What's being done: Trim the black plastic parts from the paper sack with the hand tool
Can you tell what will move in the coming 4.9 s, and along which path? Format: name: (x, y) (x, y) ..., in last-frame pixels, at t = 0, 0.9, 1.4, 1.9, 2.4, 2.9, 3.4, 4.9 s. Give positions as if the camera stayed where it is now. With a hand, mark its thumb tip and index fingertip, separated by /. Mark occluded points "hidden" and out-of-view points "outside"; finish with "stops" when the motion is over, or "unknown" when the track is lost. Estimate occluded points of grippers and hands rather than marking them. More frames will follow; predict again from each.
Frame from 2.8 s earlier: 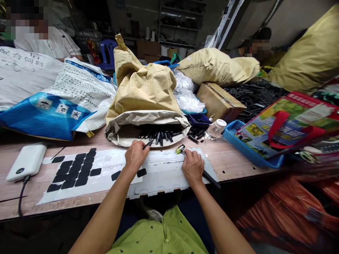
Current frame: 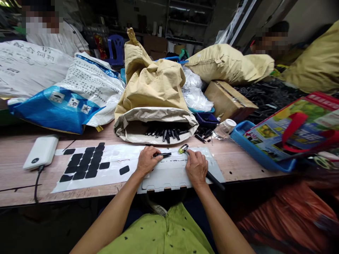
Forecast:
small hammer with yellow tip and black handle: (202, 169) (202, 168) (202, 167) (202, 168) (186, 167) (183, 171) (191, 169) (201, 168)
black plastic pen-shaped part: hidden hidden (163, 135) (161, 154) (161, 155) (161, 155) (162, 155) hidden
left hand: (161, 155)/(161, 155) (180, 202)/(178, 204) (166, 136)/(163, 140) (161, 156)/(159, 154) (163, 157)/(163, 154) (163, 157)/(163, 154) (163, 157)/(163, 154) (157, 208)/(156, 206)
right hand: (191, 156)/(188, 150) (190, 156)/(188, 150) (190, 156)/(188, 150) (190, 156)/(188, 150) (180, 158)/(177, 151) (174, 159)/(169, 152) (185, 157)/(181, 150) (188, 157)/(185, 152)

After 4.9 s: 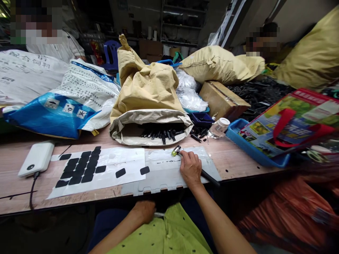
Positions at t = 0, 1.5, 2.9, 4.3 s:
left hand: (154, 209)/(154, 208) (158, 160)/(158, 156) (158, 156)/(158, 156) (173, 190)/(170, 195)

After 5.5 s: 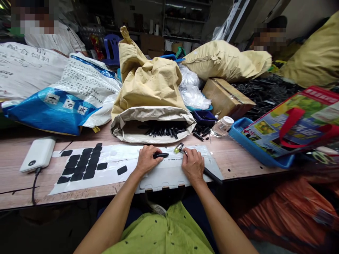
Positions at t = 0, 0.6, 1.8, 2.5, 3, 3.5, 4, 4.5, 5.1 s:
small hammer with yellow tip and black handle: (199, 165) (180, 168) (199, 164) (199, 164) (199, 164) (200, 164) (199, 164) (184, 165) (182, 172)
black plastic pen-shaped part: (160, 155) (161, 154) (161, 153) (173, 208) hidden hidden hidden hidden hidden
left hand: (161, 157)/(161, 153) (163, 157)/(162, 153) (161, 152)/(162, 153) (173, 205)/(174, 208) (169, 160)/(169, 163) unknown
right hand: (185, 155)/(184, 150) (171, 157)/(167, 150) (186, 154)/(183, 150) (185, 154)/(184, 149) (186, 154)/(184, 149) (186, 154)/(184, 149) (186, 154)/(184, 149) (178, 153)/(174, 148) (171, 157)/(167, 152)

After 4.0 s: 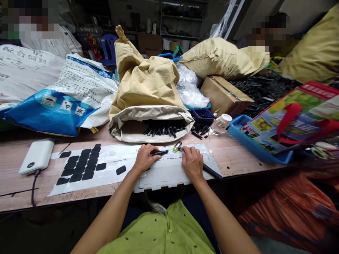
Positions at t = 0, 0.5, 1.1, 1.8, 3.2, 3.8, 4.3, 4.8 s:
small hammer with yellow tip and black handle: (198, 162) (182, 164) (181, 170) (201, 162) (201, 162) (201, 162) (201, 162) (180, 164)
black plastic pen-shaped part: hidden hidden hidden hidden hidden (144, 135) (158, 154) (157, 155)
left hand: (160, 156)/(159, 152) (159, 156)/(160, 151) (159, 155)/(160, 152) (158, 154)/(160, 151) (148, 126)/(149, 128) (145, 138)/(144, 135) (159, 155)/(159, 152) (158, 157)/(158, 153)
right hand: (184, 153)/(183, 148) (176, 152)/(173, 147) (170, 156)/(166, 151) (187, 152)/(185, 147) (187, 151)/(185, 147) (187, 152)/(185, 147) (187, 152)/(185, 147) (172, 154)/(167, 147)

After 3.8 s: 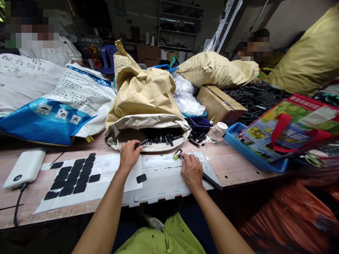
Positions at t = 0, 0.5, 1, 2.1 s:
small hammer with yellow tip and black handle: (198, 171) (199, 172) (177, 175) (197, 170)
black plastic pen-shaped part: (141, 143) (155, 163) stops
left hand: (141, 146)/(141, 144) (156, 165)/(155, 161) stops
right hand: (184, 161)/(182, 155) (184, 161)/(182, 155) (169, 163)/(164, 157) (184, 159)/(181, 155)

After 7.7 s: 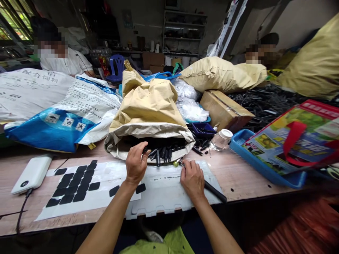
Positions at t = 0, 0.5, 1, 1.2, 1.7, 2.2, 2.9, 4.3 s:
small hammer with yellow tip and black handle: (201, 181) (200, 181) (194, 189) (187, 195) (175, 199) (174, 199) (204, 193) (205, 193)
left hand: (150, 151)/(149, 144) (159, 179)/(155, 176) (156, 183)/(155, 177) (156, 182)/(157, 177) (156, 181)/(155, 177) (155, 181)/(155, 178) (156, 181)/(156, 178) (154, 243)/(148, 240)
right hand: (184, 168)/(183, 162) (184, 167)/(183, 162) (186, 177)/(183, 172) (178, 182)/(174, 177) (167, 185)/(162, 177) (165, 185)/(161, 177) (190, 176)/(186, 169) (190, 174)/(187, 168)

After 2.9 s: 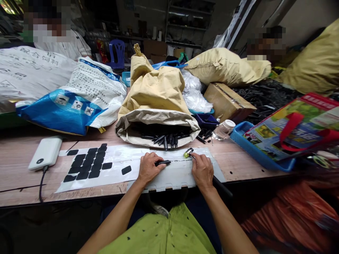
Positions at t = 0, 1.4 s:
left hand: (164, 164)/(164, 161) (164, 212)/(158, 211)

